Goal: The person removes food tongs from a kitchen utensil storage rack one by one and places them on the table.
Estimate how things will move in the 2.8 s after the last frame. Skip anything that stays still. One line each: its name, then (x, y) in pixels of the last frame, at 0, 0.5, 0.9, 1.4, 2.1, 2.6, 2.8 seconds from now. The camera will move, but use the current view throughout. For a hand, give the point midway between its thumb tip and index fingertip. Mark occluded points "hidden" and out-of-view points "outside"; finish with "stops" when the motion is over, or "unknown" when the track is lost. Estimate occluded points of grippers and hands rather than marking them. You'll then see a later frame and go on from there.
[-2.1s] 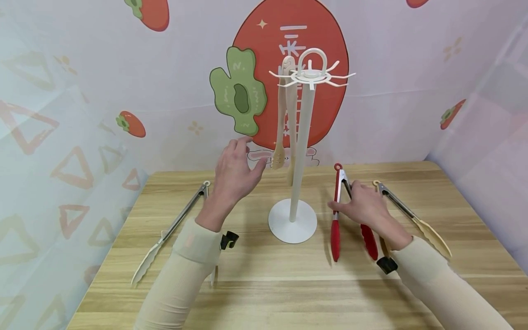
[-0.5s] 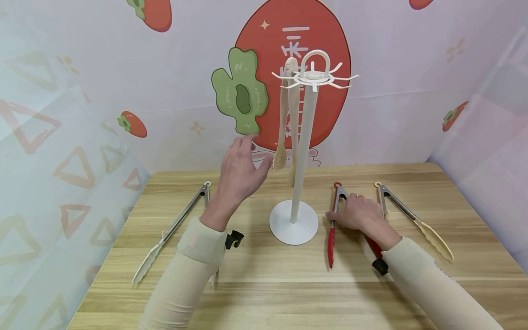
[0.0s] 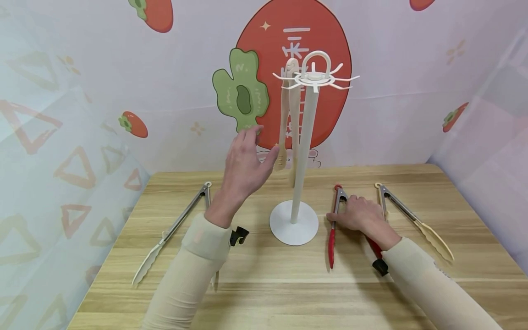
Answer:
left hand: (266, 137) (272, 131) (277, 126) (284, 125) (287, 124) stops
right hand: (337, 218) (336, 219) (337, 215) (337, 208) (328, 206) (324, 208) (322, 209)

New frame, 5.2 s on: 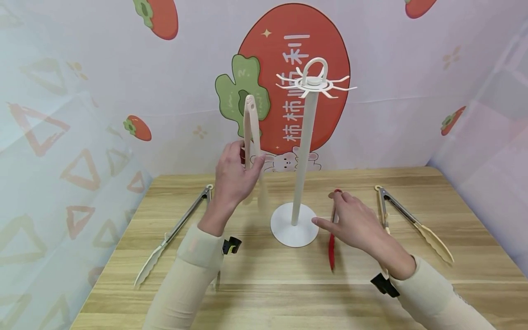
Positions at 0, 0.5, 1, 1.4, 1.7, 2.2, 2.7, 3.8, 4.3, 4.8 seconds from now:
beige plastic tongs: (253, 154) (252, 171) (251, 182) (249, 192) (247, 195) (247, 201) (247, 205) (246, 214) (245, 220) (245, 221)
left hand: (252, 151) (251, 166) (249, 177) (247, 185) (245, 190) (245, 195) (245, 201) (245, 209) (244, 212) (243, 213)

